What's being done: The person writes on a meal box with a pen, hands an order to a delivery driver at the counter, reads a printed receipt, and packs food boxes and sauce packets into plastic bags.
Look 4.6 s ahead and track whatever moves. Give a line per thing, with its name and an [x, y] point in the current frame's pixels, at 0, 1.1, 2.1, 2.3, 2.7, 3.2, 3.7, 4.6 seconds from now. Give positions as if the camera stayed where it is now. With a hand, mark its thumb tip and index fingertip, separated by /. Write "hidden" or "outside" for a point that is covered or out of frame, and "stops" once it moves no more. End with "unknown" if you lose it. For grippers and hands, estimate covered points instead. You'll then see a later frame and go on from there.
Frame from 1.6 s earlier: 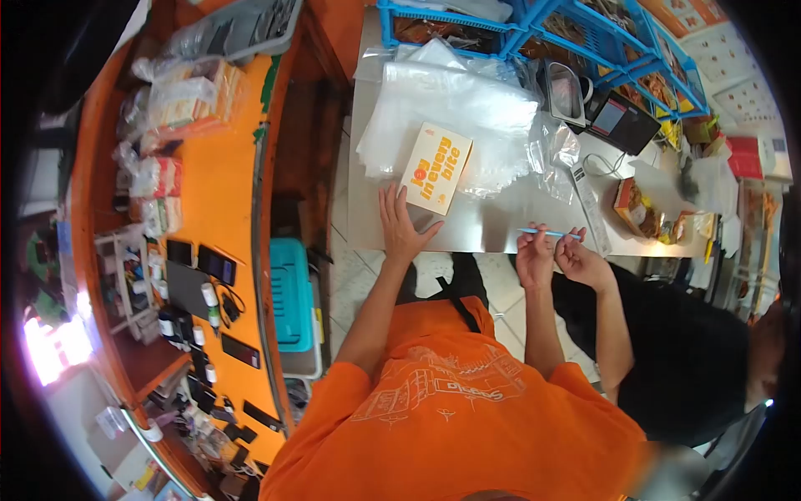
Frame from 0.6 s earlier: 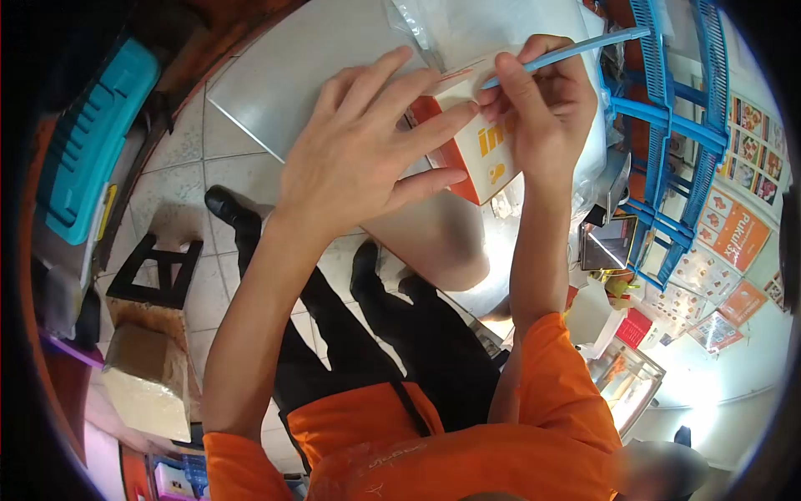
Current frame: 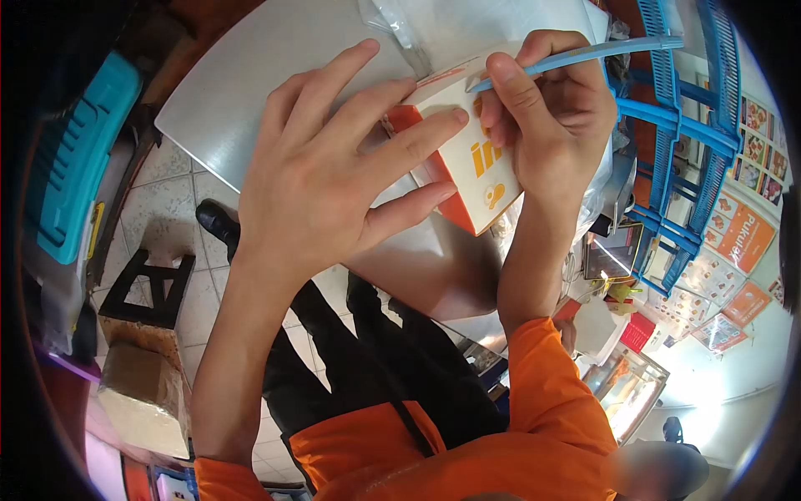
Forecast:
left hand: [427, 188]/[448, 120] [409, 174]/[446, 122] [409, 175]/[448, 120] [410, 173]/[448, 122] [389, 156]/[434, 116] [388, 154]/[433, 117] [406, 170]/[444, 122] [407, 172]/[444, 124]
right hand: [496, 61]/[519, 55] [502, 61]/[524, 54] [505, 58]/[525, 65] [509, 59]/[529, 58] [500, 61]/[520, 50] [518, 52]/[536, 61] [512, 53]/[532, 61] [520, 50]/[535, 61]

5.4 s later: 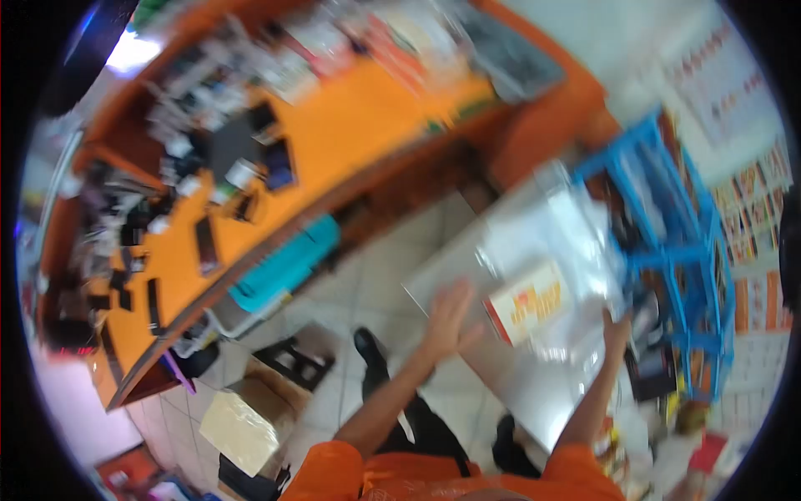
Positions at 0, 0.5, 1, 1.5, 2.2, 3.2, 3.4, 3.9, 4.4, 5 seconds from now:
knotted clear plastic bag of food boxes with receipt: [285, 73] [285, 73] [285, 73] [285, 73] [285, 73] [285, 73] [285, 73] [285, 73] [281, 76] outside
left hand: [480, 327]/[468, 289] [246, 338]/[221, 315] [208, 255]/[191, 239] [250, 61]/[239, 57] [268, 73]/[264, 72] [255, 68]/[253, 66] [255, 66]/[253, 64] [254, 63]/[253, 62] [246, 92]/[245, 97] [157, 21]/[164, 20]
right hand: [605, 309]/[630, 303] [397, 172]/[398, 153] [325, 128]/[332, 114] [339, 91]/[347, 81] [337, 95]/[346, 82] [334, 94]/[343, 80] [334, 93]/[342, 80] [333, 91]/[339, 77] [271, 65]/[279, 62] unknown

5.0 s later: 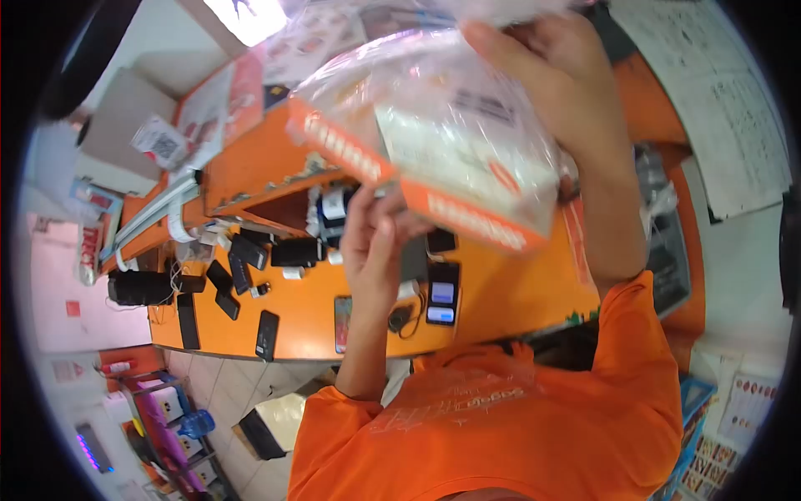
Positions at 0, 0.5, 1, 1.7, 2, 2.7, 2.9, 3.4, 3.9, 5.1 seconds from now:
knotted clear plastic bag of food boxes with receipt: [432, 138] [362, 10] [349, 43] [352, 38] [352, 38] [352, 38] [356, 28] [375, 25] stops
left hand: [382, 218]/[383, 183] [275, 124]/[260, 118] [289, 120]/[274, 119] [283, 122]/[273, 123] [287, 119]/[278, 121] [322, 115]/[271, 110] [364, 69]/[288, 37] [342, 69]/[334, 10] [353, 64]/[364, 18] [356, 61]/[363, 24]
right hand: [471, 35]/[462, 30] outside outside outside/[456, 3] outside/[445, 9] outside outside outside [401, 30]/[392, 13] [401, 30]/[394, 14]

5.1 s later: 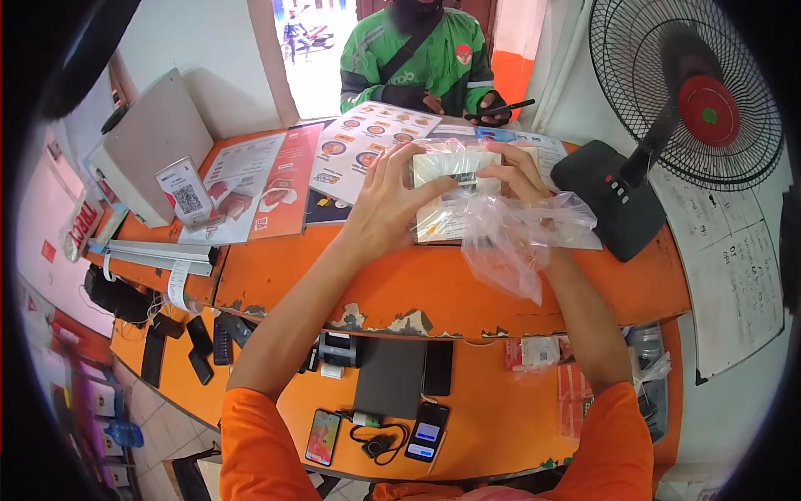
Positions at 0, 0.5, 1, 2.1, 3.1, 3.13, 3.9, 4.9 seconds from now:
left hand: [425, 218]/[450, 184] [425, 221]/[439, 173] [415, 219]/[438, 175] [422, 223]/[463, 184] [433, 227]/[460, 181] [433, 227]/[460, 181] [435, 227]/[455, 178] [432, 227]/[439, 163]
right hand: [483, 201]/[483, 182] [519, 161]/[529, 131] [479, 189]/[477, 158] [492, 186]/[496, 165] [484, 203]/[489, 177] [484, 204]/[489, 177] [488, 208]/[491, 174] [495, 201]/[500, 151]

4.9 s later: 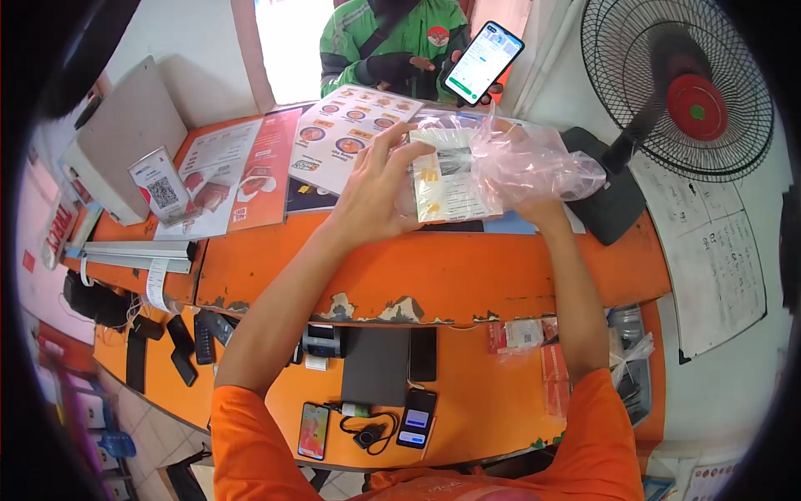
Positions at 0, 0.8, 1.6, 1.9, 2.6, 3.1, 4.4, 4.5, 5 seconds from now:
knotted clear plastic bag of food boxes with receipt: [461, 174] [444, 146] [362, 114] [384, 108] [384, 108] hidden hidden hidden hidden
left hand: [421, 212]/[430, 148] [413, 193]/[377, 110] [367, 149]/[344, 140] [357, 139]/[342, 128] [340, 123]/[353, 140] [344, 128]/[351, 147] outside outside outside
right hand: [484, 186]/[490, 136] [450, 96]/[453, 89] [377, 72]/[387, 76] [596, 189]/[582, 227] [525, 313]/[552, 305] [516, 334]/[541, 321] outside outside outside

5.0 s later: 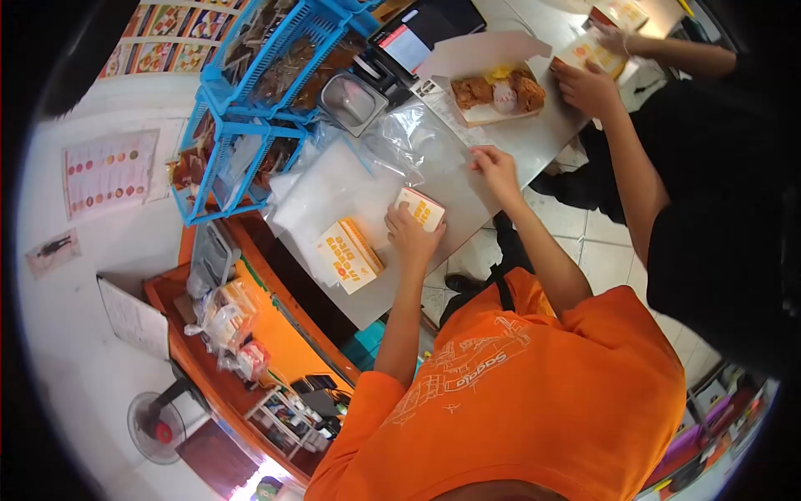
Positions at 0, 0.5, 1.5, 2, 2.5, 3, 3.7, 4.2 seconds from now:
small square food box: [419, 212] [420, 221] [415, 230] stops
left hand: [443, 223]/[406, 204] [440, 233]/[406, 216] [438, 237]/[407, 221] [438, 239]/[407, 221] [441, 238]/[408, 220] [438, 247]/[409, 221] [428, 233]/[403, 215] [427, 237]/[406, 217]
right hand: [477, 153]/[470, 153] [380, 75]/[388, 69] [403, 88]/[406, 94] [404, 90]/[411, 98] [406, 90]/[416, 95] [426, 202]/[431, 201] [428, 232]/[432, 237] [424, 234]/[428, 236]

